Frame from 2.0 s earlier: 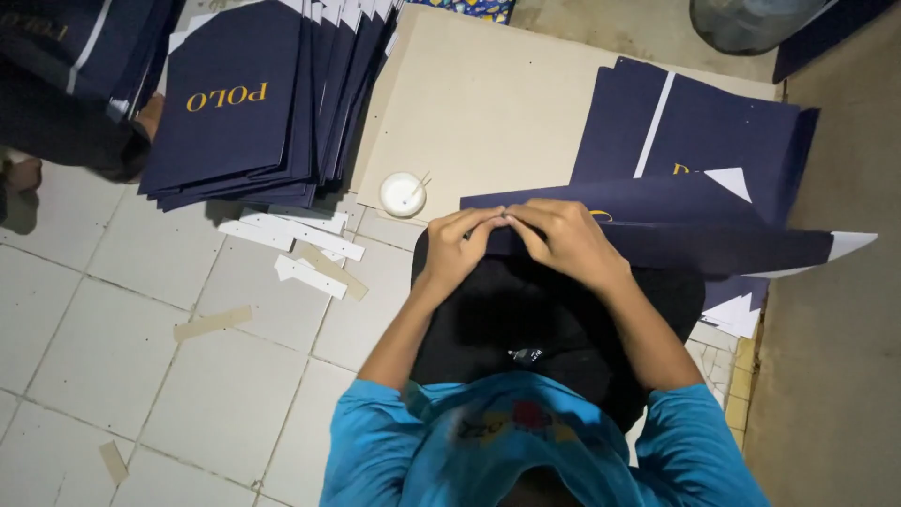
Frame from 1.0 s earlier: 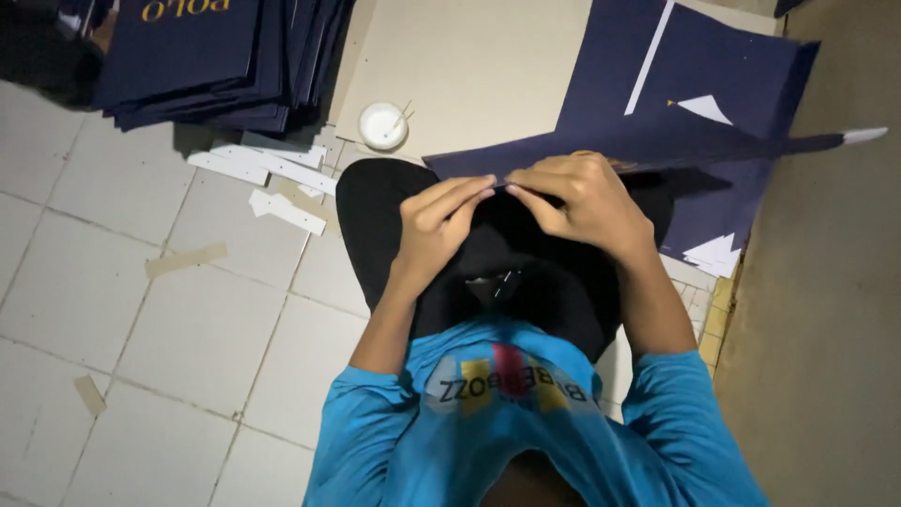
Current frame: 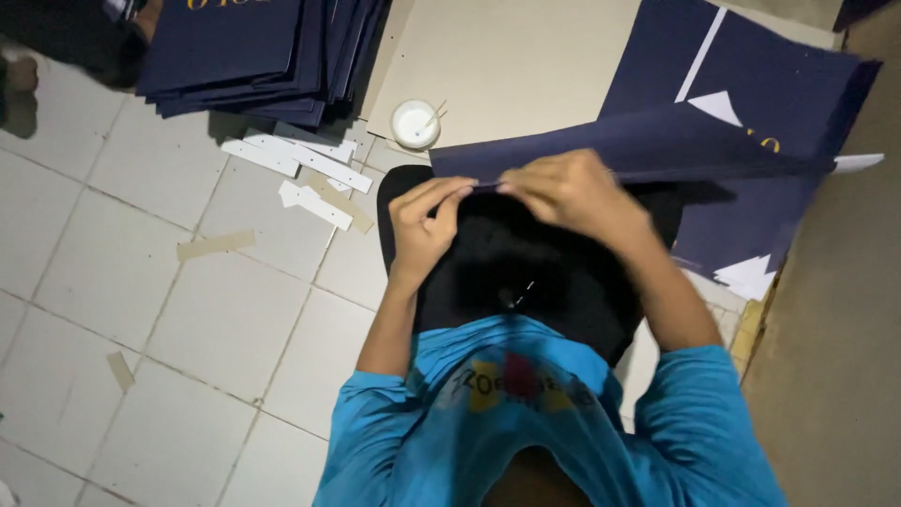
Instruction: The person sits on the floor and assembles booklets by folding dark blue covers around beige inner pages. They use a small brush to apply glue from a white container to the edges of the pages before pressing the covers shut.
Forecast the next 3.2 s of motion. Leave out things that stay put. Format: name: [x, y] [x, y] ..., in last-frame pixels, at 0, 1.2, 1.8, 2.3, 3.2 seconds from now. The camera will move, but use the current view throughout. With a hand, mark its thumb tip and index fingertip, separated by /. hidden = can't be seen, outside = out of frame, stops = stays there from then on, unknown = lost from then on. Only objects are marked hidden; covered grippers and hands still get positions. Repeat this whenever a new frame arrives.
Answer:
dark blue POLO paper bag: [641, 146] [615, 140] [621, 148] [643, 134] [654, 69]
left hand: [465, 183]/[474, 183] [397, 148]/[415, 141] [415, 179]/[439, 170] [472, 179]/[493, 175] [501, 139]/[549, 108]
right hand: [509, 186]/[506, 189] [833, 169]/[836, 164] [847, 160]/[850, 160] [516, 186]/[507, 178] [659, 161]/[695, 185]

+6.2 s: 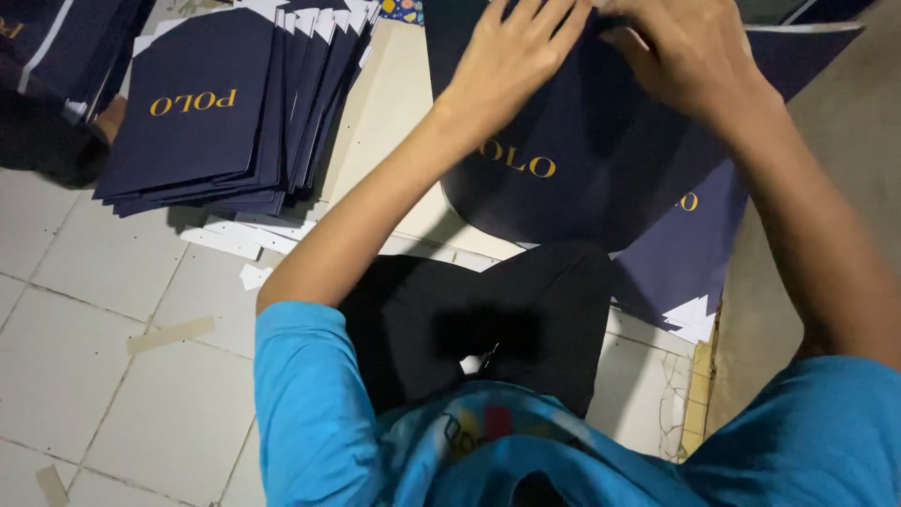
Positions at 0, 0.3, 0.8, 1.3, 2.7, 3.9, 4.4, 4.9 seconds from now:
dark blue POLO paper bag: [584, 134] [593, 140] [613, 144] [588, 134] [560, 144] [571, 128] [579, 121] [592, 133]
left hand: [551, 33]/outside [591, 83]/[582, 37] [599, 106]/[582, 82] [559, 100]/[565, 91] [532, 134]/[555, 113] [559, 155]/[550, 106] [569, 156]/[561, 157] [534, 164]/[481, 127]

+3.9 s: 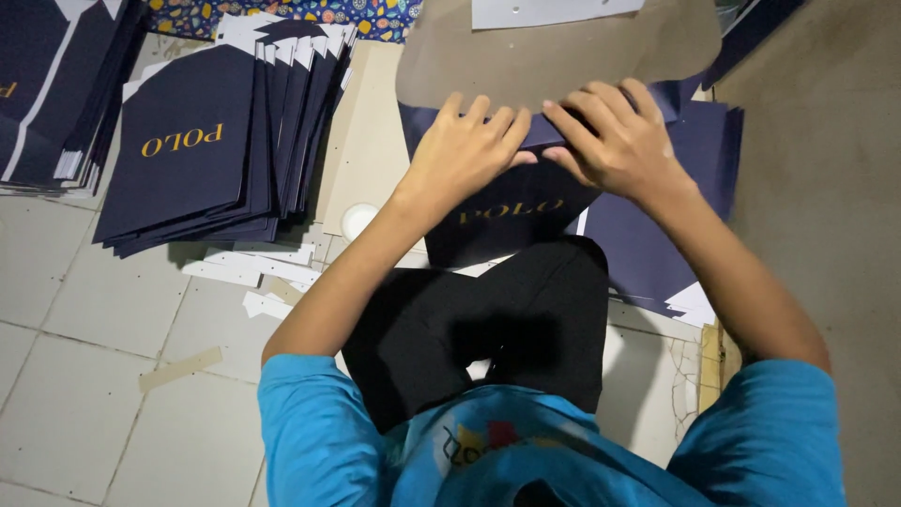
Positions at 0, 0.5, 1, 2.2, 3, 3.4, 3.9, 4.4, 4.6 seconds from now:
dark blue POLO paper bag: [542, 130] [550, 122] [562, 132] [495, 129] [485, 137] [509, 129] [490, 125] [459, 144] [463, 147]
left hand: [534, 157]/[520, 110] [544, 157]/[537, 158] [506, 170]/[454, 139] [481, 171]/[462, 124] [468, 206]/[452, 142] [468, 137]/[450, 128] [542, 118]/[521, 113] [560, 148]/[505, 126] [559, 152]/[499, 132]
right hand: [540, 155]/[549, 104] [563, 146]/[596, 149] [637, 147]/[657, 145] [510, 176]/[506, 132] [509, 211]/[536, 189] [601, 125]/[629, 115] [554, 183]/[590, 113] [538, 185]/[590, 103] [536, 183]/[604, 107]

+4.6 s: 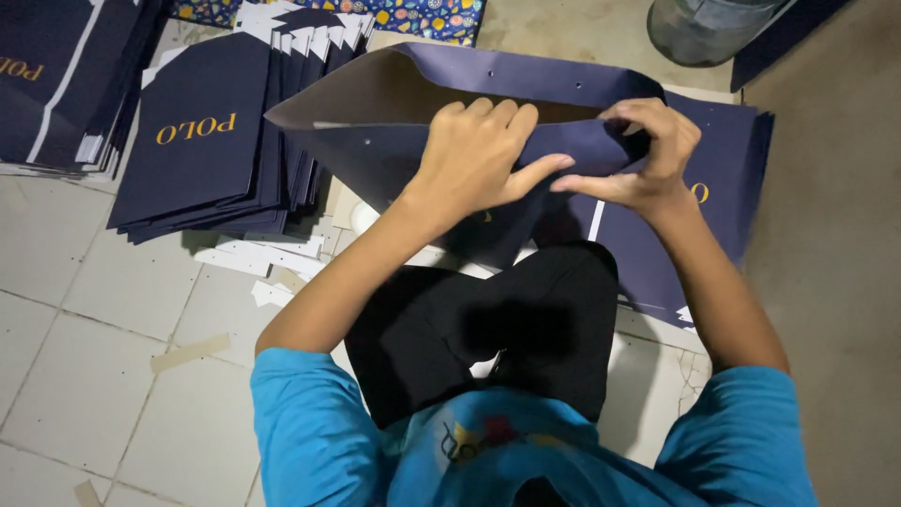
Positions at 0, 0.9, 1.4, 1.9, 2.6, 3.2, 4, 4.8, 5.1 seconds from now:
dark blue POLO paper bag: [472, 148] [473, 138] [473, 134] [501, 127] [516, 130] [521, 128] [523, 133] [541, 117] [561, 135]
left hand: [571, 158]/[509, 135] [528, 154]/[510, 135] [530, 166]/[510, 131] [516, 157]/[510, 140] [509, 167]/[496, 117] [529, 179]/[487, 140] [514, 173]/[485, 156] [544, 189]/[527, 166] [483, 178]/[496, 146]
right hand: [545, 187]/[620, 113] [555, 165]/[609, 144] [561, 162]/[591, 153] [538, 153]/[565, 127] [534, 177]/[546, 117] [556, 177]/[568, 157] [558, 169]/[552, 124] [553, 164]/[589, 155] [635, 159]/[649, 140]

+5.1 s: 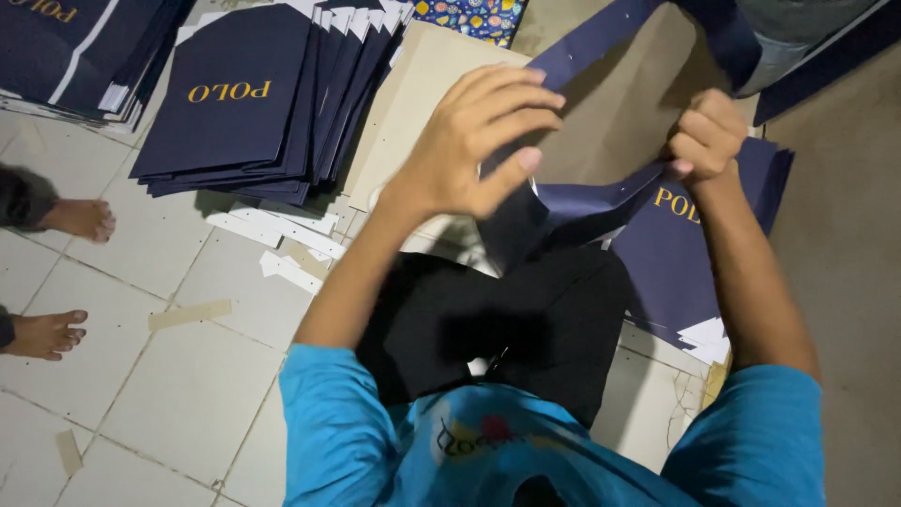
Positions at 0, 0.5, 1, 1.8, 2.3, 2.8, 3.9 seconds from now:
dark blue POLO paper bag: [605, 141] [605, 127] [579, 135] [571, 124] [568, 124] [566, 126] [552, 119]
left hand: [545, 165]/[556, 137] [574, 148]/[531, 150] [568, 192]/[568, 131] [542, 189]/[532, 124] [505, 169]/[503, 113] [502, 166]/[481, 139] [556, 183]/[568, 153]
right hand: [679, 171]/[690, 156] [681, 142]/[665, 122] [614, 223]/[597, 186] [559, 207]/[599, 153] [569, 185]/[609, 147] [567, 190]/[597, 158] [592, 174]/[589, 166]

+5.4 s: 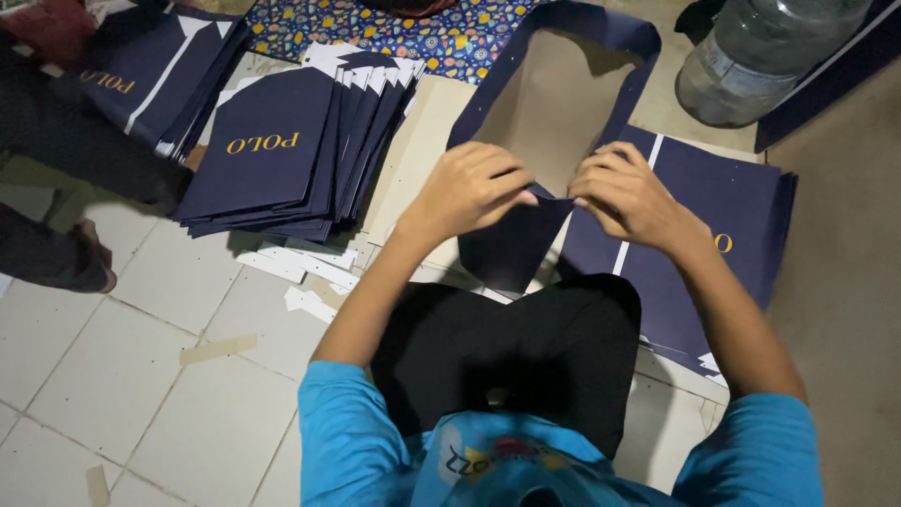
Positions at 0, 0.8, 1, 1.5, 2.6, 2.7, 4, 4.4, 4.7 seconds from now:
dark blue POLO paper bag: [542, 148] [562, 140] [566, 138] [568, 135] [575, 131] [574, 131] [559, 151] [546, 142] [549, 155]
left hand: [536, 197]/[531, 180] [544, 186]/[538, 183] [561, 205]/[564, 189] [567, 203]/[546, 204] [596, 220]/[571, 194] [592, 214]/[575, 194] [481, 167]/[481, 157] [551, 205]/[560, 188] [492, 226]/[518, 208]
right hand: [571, 198]/[571, 197] [574, 190]/[595, 180] [582, 203]/[611, 201] [583, 194]/[611, 196] [639, 185]/[657, 200] [644, 189]/[656, 199] [656, 167]/[673, 180] [571, 223]/[607, 215] [641, 208]/[671, 199]

